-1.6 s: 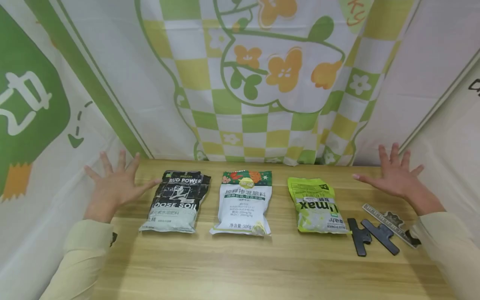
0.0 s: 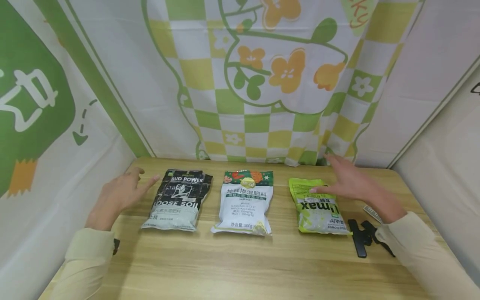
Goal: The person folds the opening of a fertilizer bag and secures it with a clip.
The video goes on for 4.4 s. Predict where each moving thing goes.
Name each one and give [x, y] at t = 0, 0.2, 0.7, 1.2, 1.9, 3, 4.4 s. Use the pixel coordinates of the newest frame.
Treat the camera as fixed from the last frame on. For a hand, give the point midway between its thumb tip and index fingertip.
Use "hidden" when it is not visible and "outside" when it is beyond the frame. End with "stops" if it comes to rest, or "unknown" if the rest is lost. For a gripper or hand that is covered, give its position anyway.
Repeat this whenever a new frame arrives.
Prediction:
left hand: [146, 172] [146, 175] [147, 178] [150, 183] [153, 184] [154, 190] [158, 196]
right hand: [309, 171] [300, 173] [280, 175] [261, 181] [230, 189] [192, 207] [183, 210]

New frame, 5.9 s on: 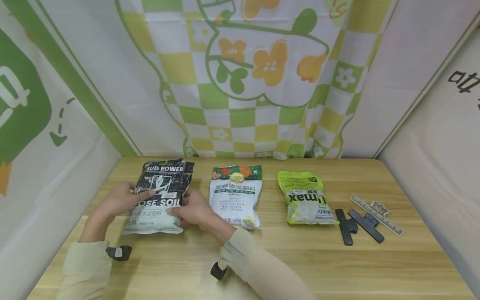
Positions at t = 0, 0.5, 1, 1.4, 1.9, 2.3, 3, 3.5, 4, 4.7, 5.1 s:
black and white Bud Power fertilizer bag: [160, 197] [162, 197] [172, 199] [184, 201] [201, 202] [217, 203] [232, 210] [236, 214] [236, 220] stops
left hand: [143, 193] [145, 189] [155, 192] [165, 193] [179, 196] [195, 204] [211, 207] [216, 212] [216, 221] [214, 229] [212, 216]
right hand: [168, 204] [170, 205] [180, 206] [199, 206] [217, 205] [235, 209] [243, 217] [245, 220] [247, 227] [248, 219] [248, 210]

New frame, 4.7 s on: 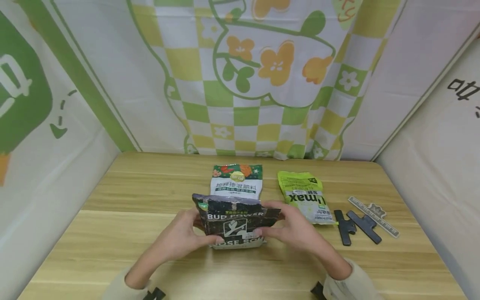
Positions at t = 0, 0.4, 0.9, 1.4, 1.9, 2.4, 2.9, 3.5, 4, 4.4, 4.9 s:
black and white Bud Power fertilizer bag: [235, 223] [235, 221] [235, 220] [235, 220] [236, 221] [236, 223] [235, 223] [235, 226] [235, 230] stops
left hand: [215, 227] [214, 213] [213, 214] [210, 209] [212, 204] [208, 194] [212, 200] [213, 213] [212, 219] [211, 220] [209, 223]
right hand: [250, 217] [250, 208] [267, 216] [254, 210] [266, 213] [258, 213] [247, 207] [246, 214] [247, 217] [248, 218] [250, 220]

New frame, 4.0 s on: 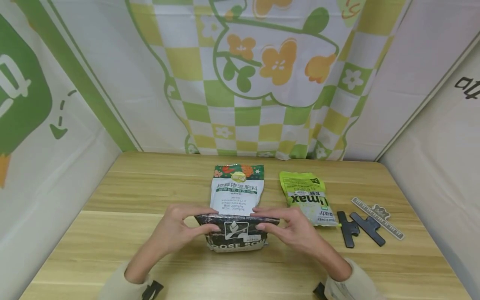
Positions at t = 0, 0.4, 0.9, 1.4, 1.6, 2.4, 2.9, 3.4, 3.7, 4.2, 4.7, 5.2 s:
right hand: [248, 219] [249, 220] [251, 222] [251, 222] [251, 223] [251, 221] [268, 214] [291, 209] [305, 207] [330, 207] [337, 214] [338, 221]

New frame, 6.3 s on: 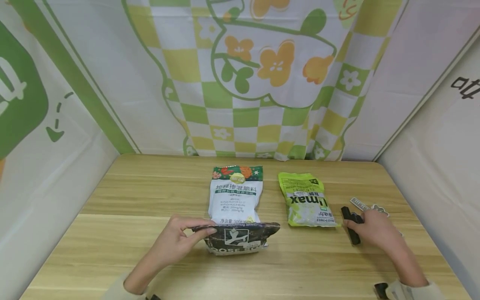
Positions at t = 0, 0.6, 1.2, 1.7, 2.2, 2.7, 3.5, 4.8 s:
small black bag clip: [352, 224] [354, 214] [351, 205] [340, 198] [326, 191] [313, 188] [287, 195] [250, 213]
right hand: [343, 225] [344, 216] [340, 205] [329, 197] [315, 189] [301, 187] [275, 194] [242, 212]

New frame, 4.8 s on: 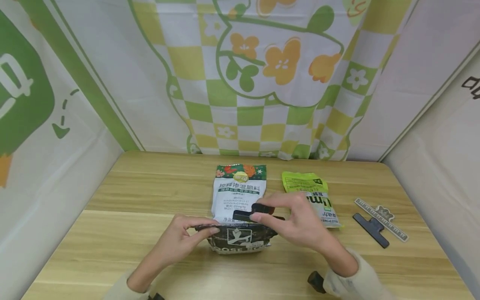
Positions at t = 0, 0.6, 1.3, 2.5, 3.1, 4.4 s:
small black bag clip: [254, 214] [246, 216] [240, 219] [237, 222] [236, 222] [241, 221]
right hand: [246, 211] [238, 213] [227, 221] [226, 221] [227, 220] [254, 225]

